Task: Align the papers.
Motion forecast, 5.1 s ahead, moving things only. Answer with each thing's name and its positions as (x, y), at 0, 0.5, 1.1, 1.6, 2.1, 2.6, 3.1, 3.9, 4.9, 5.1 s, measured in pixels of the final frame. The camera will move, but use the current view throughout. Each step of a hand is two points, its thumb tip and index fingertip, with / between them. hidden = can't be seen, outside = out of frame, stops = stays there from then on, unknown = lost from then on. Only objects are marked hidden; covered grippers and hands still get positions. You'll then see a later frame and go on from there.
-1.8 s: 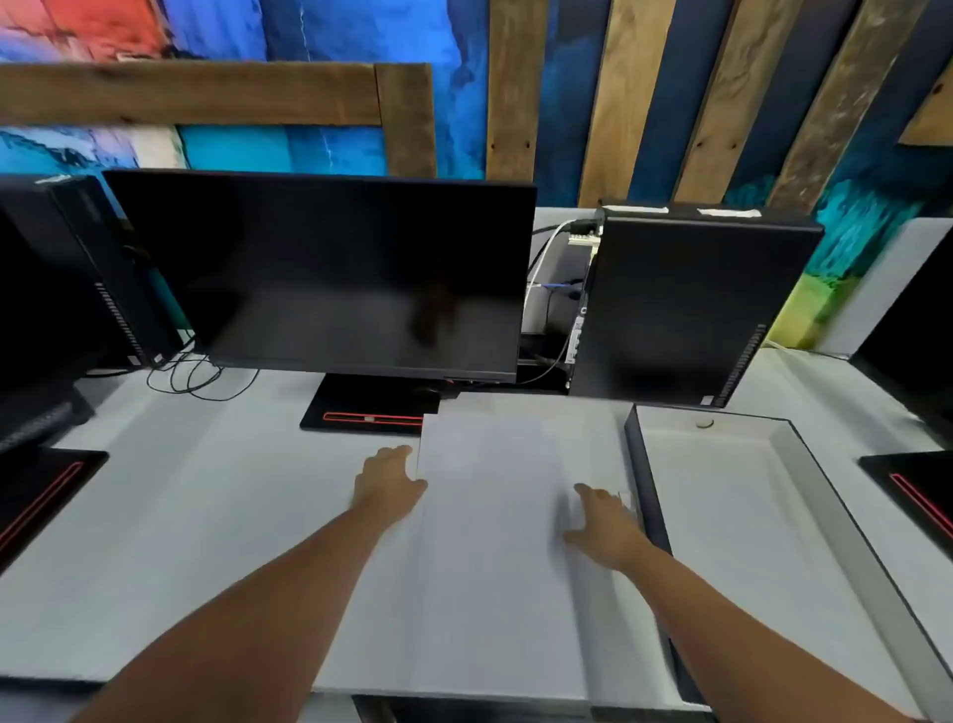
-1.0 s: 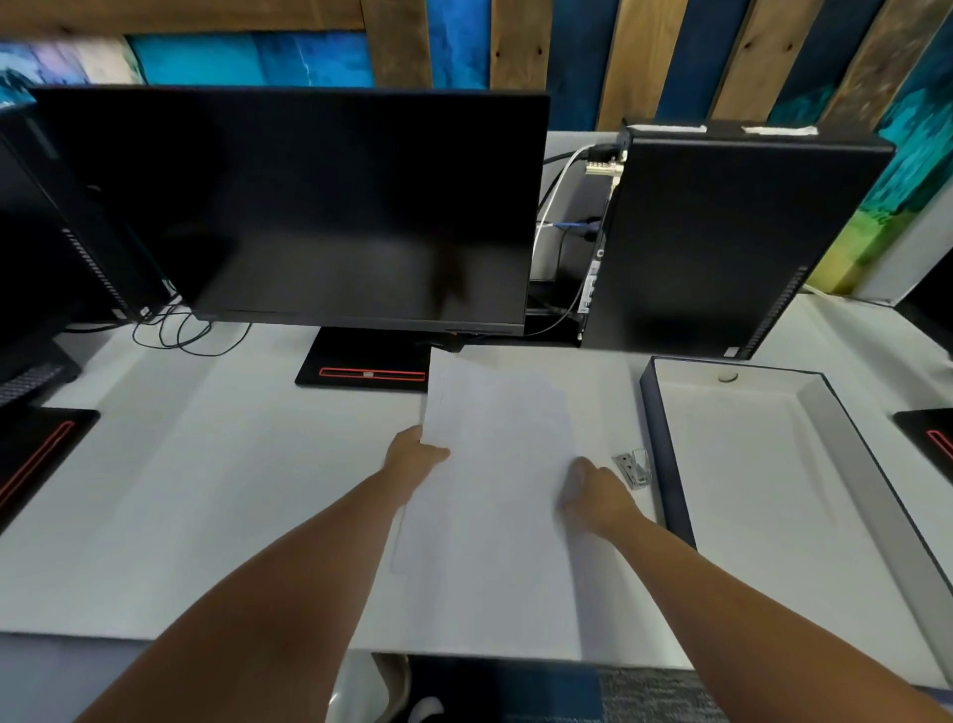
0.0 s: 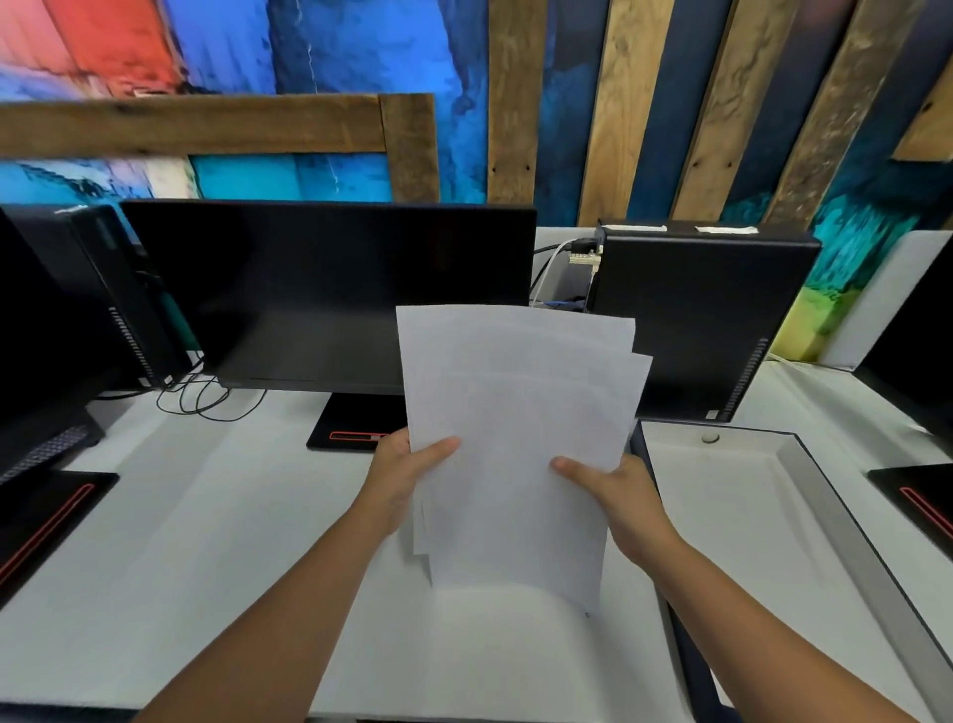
stack of white paper sheets: (517, 450) (517, 494) (522, 494) (530, 469) (531, 484) (522, 499) (522, 513) (533, 501) (540, 491) (534, 484)
left hand: (455, 443)/(456, 425) (468, 468)/(465, 451) (487, 465)/(474, 443) (472, 428)/(468, 413) (515, 408)/(507, 407) (439, 452)/(442, 443) (447, 496)/(442, 483) (440, 441)/(442, 419) (492, 468)/(491, 456) (495, 473)/(487, 453)
right hand: (555, 460)/(557, 444) (554, 484)/(561, 465) (565, 471)/(576, 451) (563, 459)/(575, 442) (541, 451)/(556, 446) (629, 480)/(623, 470) (596, 498)/(599, 488) (597, 484)/(603, 473) (617, 446)/(609, 432) (585, 441)/(589, 419)

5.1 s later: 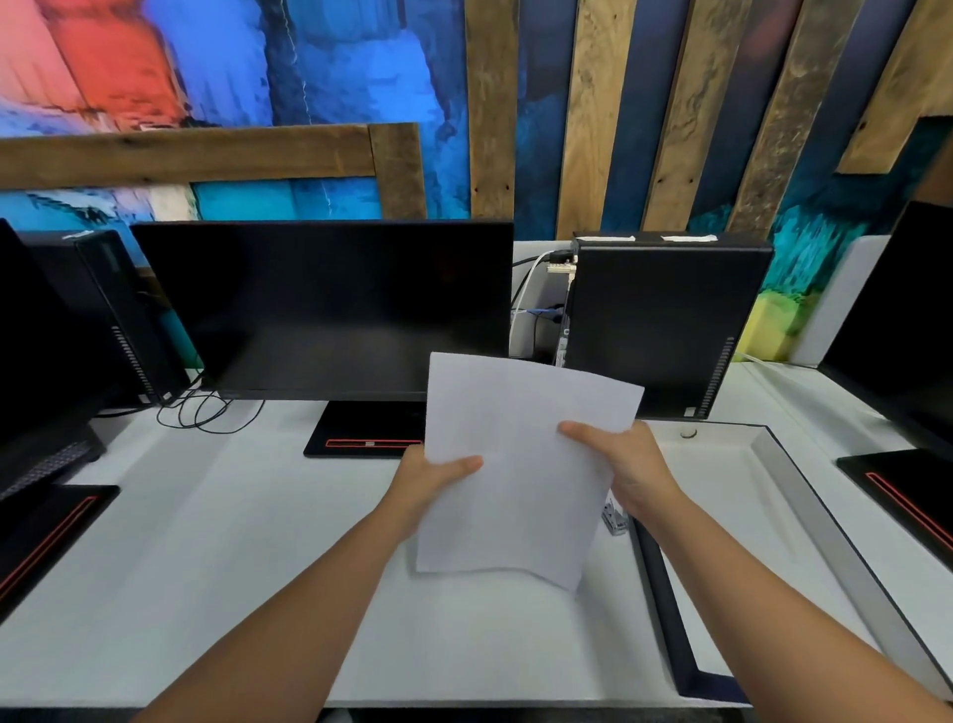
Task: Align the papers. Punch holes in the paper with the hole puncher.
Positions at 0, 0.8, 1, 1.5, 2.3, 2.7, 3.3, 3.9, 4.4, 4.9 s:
stack of white paper sheets: (518, 470) (526, 469) (522, 486) (505, 502) (496, 502) (500, 511) (510, 512) (499, 519) stops
small clear and metal hole puncher: (615, 517) (615, 517) (615, 517) (615, 517) (610, 518) (597, 431) (579, 372) (477, 366) (467, 381) (469, 395)
left hand: (483, 463)/(475, 446) (490, 477)/(481, 471) (486, 476)/(481, 472) (471, 490)/(467, 490) (464, 491)/(459, 489) (469, 497)/(463, 493) (477, 498)/(471, 495) (477, 505)/(472, 501) (481, 506)/(474, 502) (484, 511)/(478, 507)
right hand: (563, 429)/(567, 409) (558, 449)/(569, 437) (553, 452)/(559, 442) (614, 488)/(615, 493) (625, 505)/(616, 507) (619, 435)/(612, 433) (592, 354)/(579, 359) (483, 363)/(485, 350) (471, 379)/(469, 362) (468, 385)/(463, 382)

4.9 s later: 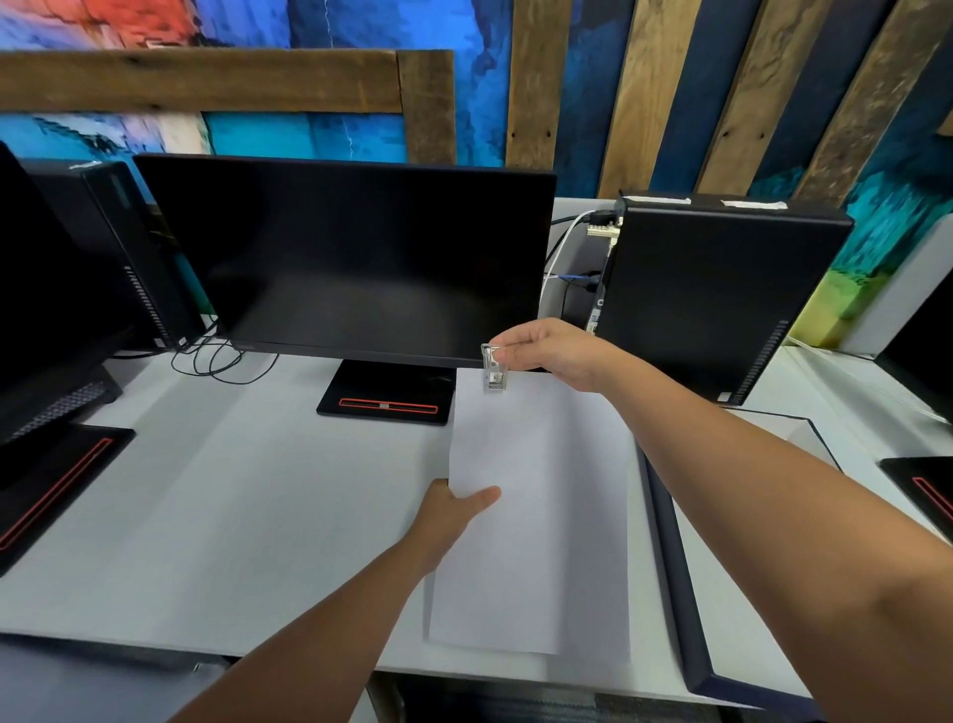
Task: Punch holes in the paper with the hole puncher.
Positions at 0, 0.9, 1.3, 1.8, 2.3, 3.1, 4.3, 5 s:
small clear and metal hole puncher: (493, 368) (527, 359) (541, 369) (546, 369) (578, 364) (604, 376) (610, 507) (613, 518)
left hand: (499, 490)/(493, 483) (492, 491)/(488, 485) (494, 490)/(488, 480) (499, 488)/(492, 478) (492, 494)/(485, 482) (484, 493)/(477, 480) (470, 477)/(465, 465) (480, 471)/(475, 461)
right hand: (492, 356)/(487, 352) (527, 350)/(518, 344) (537, 361)/(529, 356) (541, 351)/(533, 347) (579, 355)/(568, 350) (602, 361)/(590, 354) (630, 499)/(616, 499) (601, 446)/(578, 466)

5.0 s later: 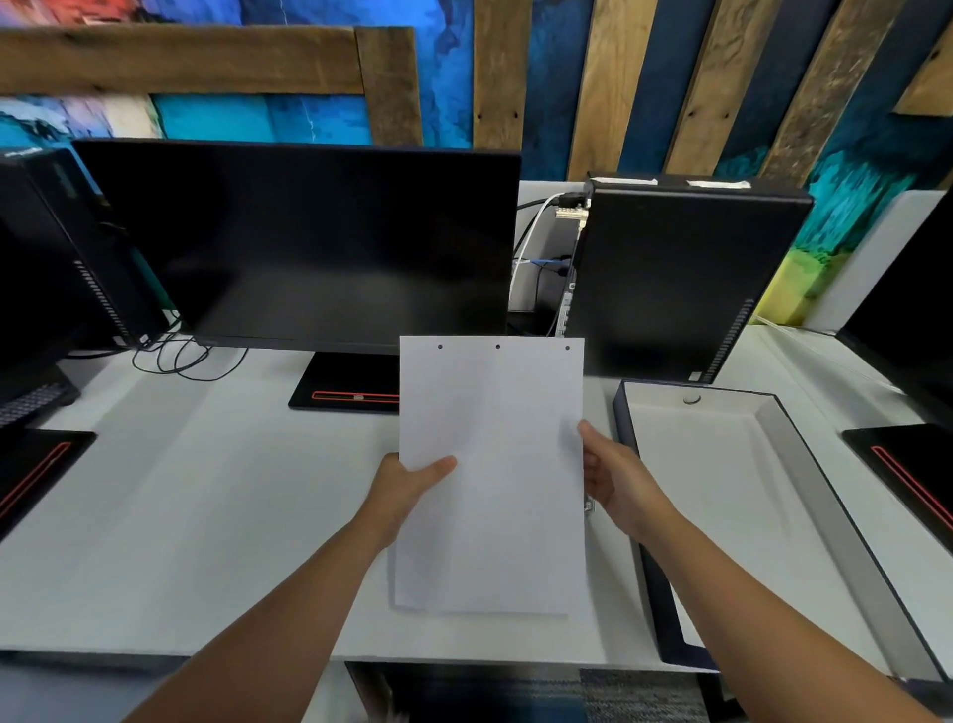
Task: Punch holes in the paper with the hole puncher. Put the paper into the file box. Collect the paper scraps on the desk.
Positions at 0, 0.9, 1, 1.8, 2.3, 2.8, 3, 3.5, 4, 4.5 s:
stack of white paper sheets: (490, 471) (495, 466) (494, 464) (488, 461) (601, 475) (709, 503) (731, 514) (736, 531) stops
left hand: (453, 459)/(448, 448) (460, 461)/(446, 444) (459, 459)/(444, 443) (449, 469)/(442, 455) (534, 476)/(542, 447) (648, 494)/(637, 465) (659, 498)/(667, 484) (688, 529)/(661, 506) (698, 523)/(704, 504) (582, 499)/(590, 501)
right hand: (573, 428)/(551, 449) (534, 459)/(541, 447) (533, 459)/(541, 448) (540, 486)/(535, 468) (682, 491)/(688, 446) (814, 521)/(788, 491) (827, 534)/(796, 512) (821, 543)/(800, 525) (778, 536)/(761, 506) (647, 491)/(635, 488)

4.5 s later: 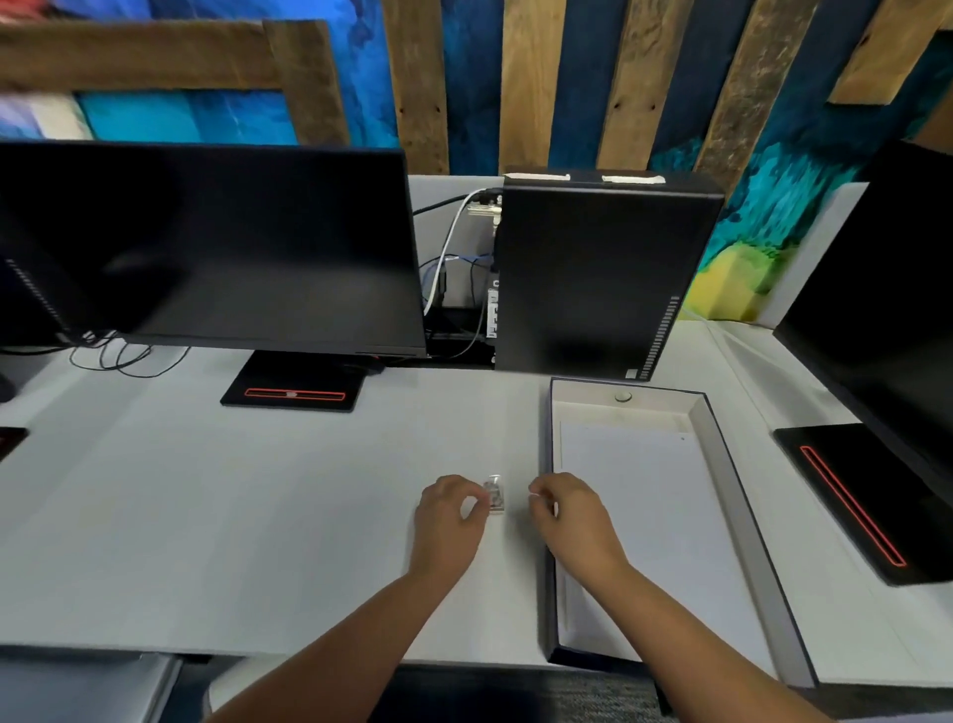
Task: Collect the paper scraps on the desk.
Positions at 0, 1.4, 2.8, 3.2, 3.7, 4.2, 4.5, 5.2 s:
left hand: (481, 499)/(488, 502) (355, 459)/(352, 439) (304, 434)/(342, 440) (305, 441)/(345, 447) (333, 449)/(370, 443) (329, 442)/(360, 435) (320, 441)/(351, 435) (321, 436)/(354, 431)
right hand: (538, 493)/(530, 489) (438, 484)/(434, 481) (377, 478)/(368, 478) (386, 504)/(381, 493) (337, 464)/(343, 452) (402, 444)/(398, 435) (431, 446)/(424, 427) (392, 468)/(401, 463)

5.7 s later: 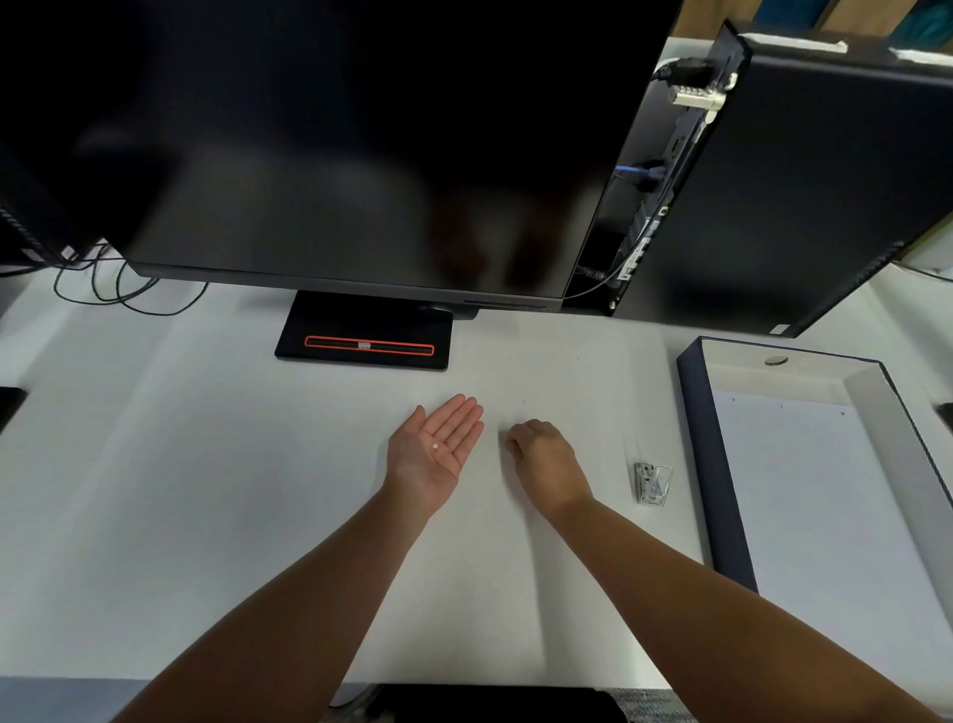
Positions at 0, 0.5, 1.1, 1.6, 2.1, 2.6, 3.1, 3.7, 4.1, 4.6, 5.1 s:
tiny white paper scrap: (435, 446) (443, 448) (448, 443) (434, 439) (424, 439) (427, 424) (421, 425) (417, 433) (424, 430) (424, 434) (418, 436)
tiny white paper scrap: hidden hidden hidden (442, 434) (434, 433) (436, 420) (429, 418) (425, 426) (432, 423) (433, 427) (426, 428)
left hand: (426, 411)/(467, 405) (434, 416)/(473, 408) (442, 414)/(477, 404) (428, 408)/(466, 399) (420, 407)/(457, 396) (422, 393)/(458, 382) (416, 394)/(452, 381) (410, 401)/(446, 389) (418, 399)/(454, 387) (418, 403)/(455, 389) (410, 402)/(451, 386)
right hand: (518, 440)/(515, 447) (473, 431)/(464, 442) (480, 420)/(456, 423) (538, 380)/(524, 365) (516, 387)/(504, 383) (567, 372)/(561, 361) (548, 375)/(557, 347) (558, 358)/(585, 332) (542, 380)/(559, 349) (497, 394)/(498, 366) (477, 347)/(459, 325)

